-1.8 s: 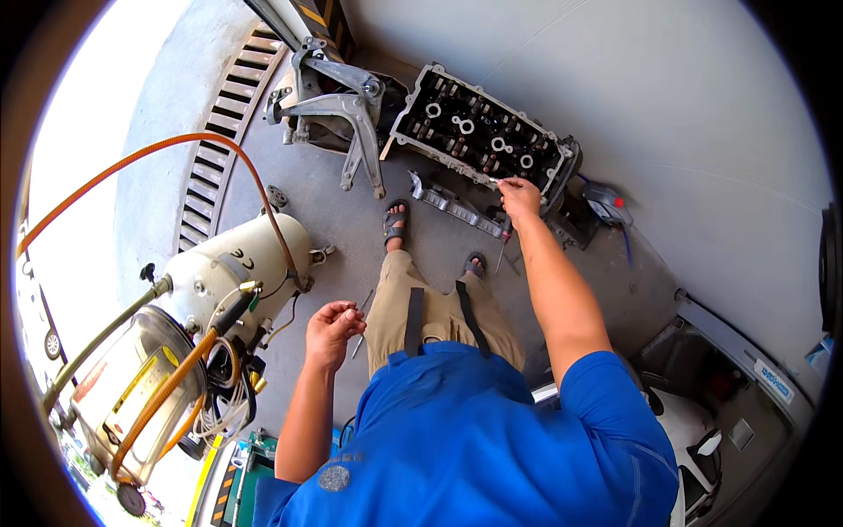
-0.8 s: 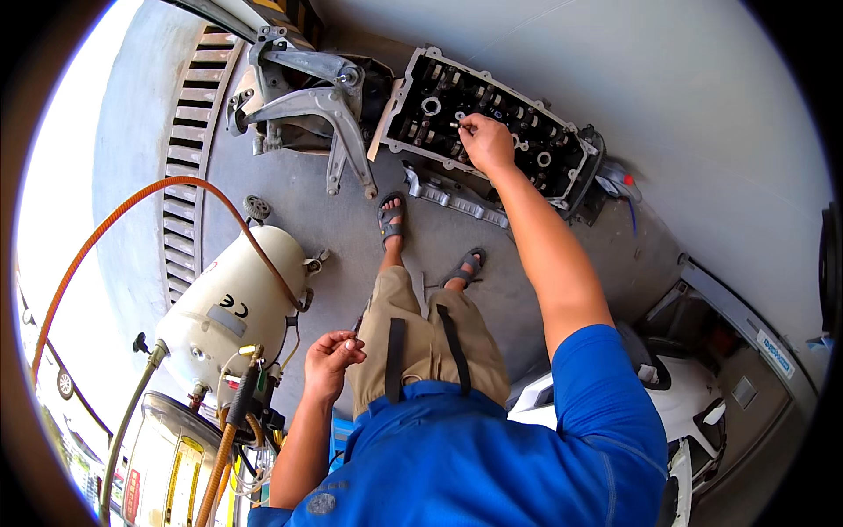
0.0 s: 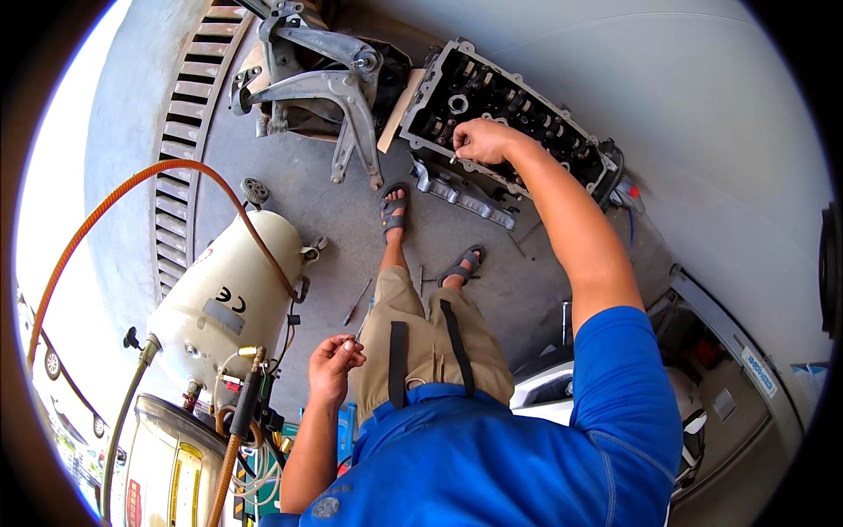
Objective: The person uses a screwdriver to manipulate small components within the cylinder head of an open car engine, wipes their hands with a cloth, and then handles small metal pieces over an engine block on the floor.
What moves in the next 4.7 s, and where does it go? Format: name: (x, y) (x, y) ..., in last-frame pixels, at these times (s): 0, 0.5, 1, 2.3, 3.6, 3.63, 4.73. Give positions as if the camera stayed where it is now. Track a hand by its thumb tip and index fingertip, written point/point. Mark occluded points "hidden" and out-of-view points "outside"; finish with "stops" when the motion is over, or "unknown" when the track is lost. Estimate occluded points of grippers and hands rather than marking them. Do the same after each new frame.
left hand: (348, 342)/(351, 338) (351, 333)/(354, 329) (350, 330)/(353, 327) (478, 117)/(481, 122) (378, 233)/(379, 233) (377, 235)/(377, 235) (333, 251)/(336, 249)
right hand: (459, 155)/(461, 149) (457, 142)/(461, 140) (446, 156)/(451, 151) (483, 156)/(484, 150) (468, 128)/(469, 123) (466, 127)/(467, 122) (459, 125)/(472, 126)

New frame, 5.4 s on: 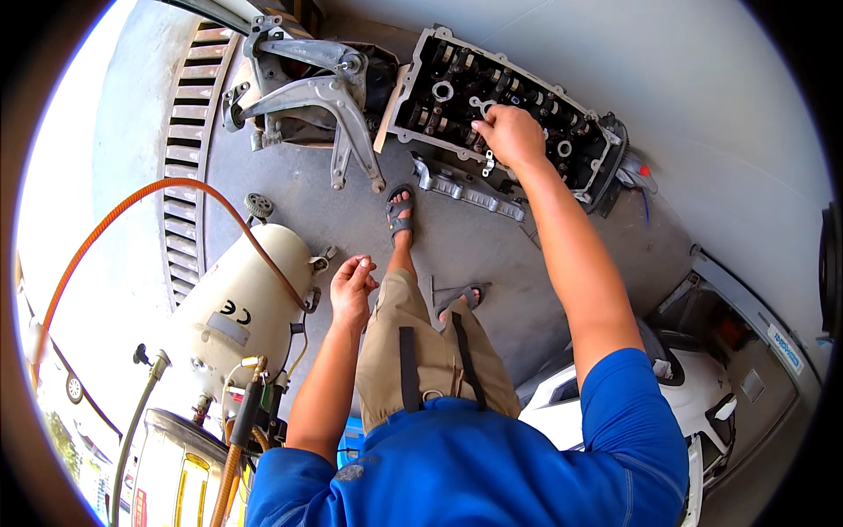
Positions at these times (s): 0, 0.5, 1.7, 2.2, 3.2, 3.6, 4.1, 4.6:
red and black screwdriver: hidden (502, 311) (428, 228) (437, 232) (418, 237) (402, 252) (415, 264) (410, 262)
small curved metal piece: hidden hidden hidden (457, 179) (514, 213) (485, 177) (481, 164) (484, 163)
left hand: (363, 260)/(365, 258) (450, 294)/(451, 292) (442, 229)/(437, 228) (451, 236)/(448, 237) (430, 249)/(427, 248) (413, 264)/(410, 263) (426, 273)/(421, 273) (418, 273)/(416, 272)
right hand: (473, 126)/(488, 127) (496, 271)/(494, 275) (425, 145)/(429, 136) (457, 185)/(463, 183) (514, 218)/(518, 207) (492, 176)/(488, 187) (487, 174)/(484, 177) (489, 172)/(485, 178)

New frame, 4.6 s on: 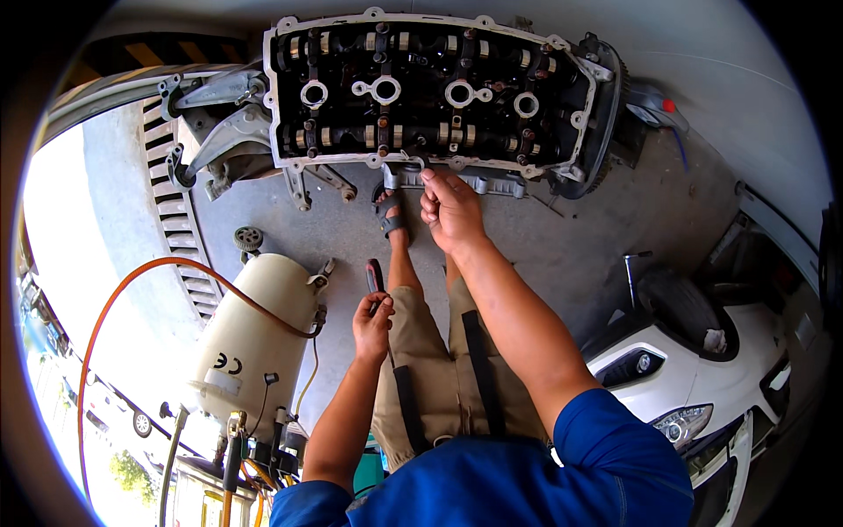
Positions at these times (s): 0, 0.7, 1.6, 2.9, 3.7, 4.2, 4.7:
small curved metal piece: (419, 159) (421, 161) (424, 162) (470, 126) hidden hidden hidden
right hand: (427, 171)/(426, 178) (424, 166)/(429, 178) (433, 174)/(438, 176) (465, 130)/(468, 115) (459, 132)/(462, 106) (420, 150)/(424, 141) (414, 153)/(425, 139)

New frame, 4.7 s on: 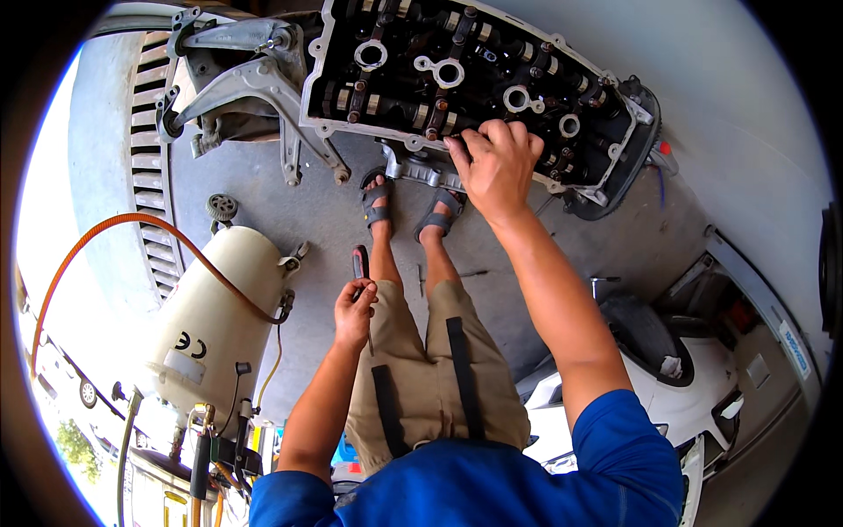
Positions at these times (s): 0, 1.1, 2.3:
red and black screwdriver: (362, 275) (364, 274) (345, 270)
right hand: (452, 144)/(466, 133) (503, 166)/(518, 166) (495, 155)/(518, 155)

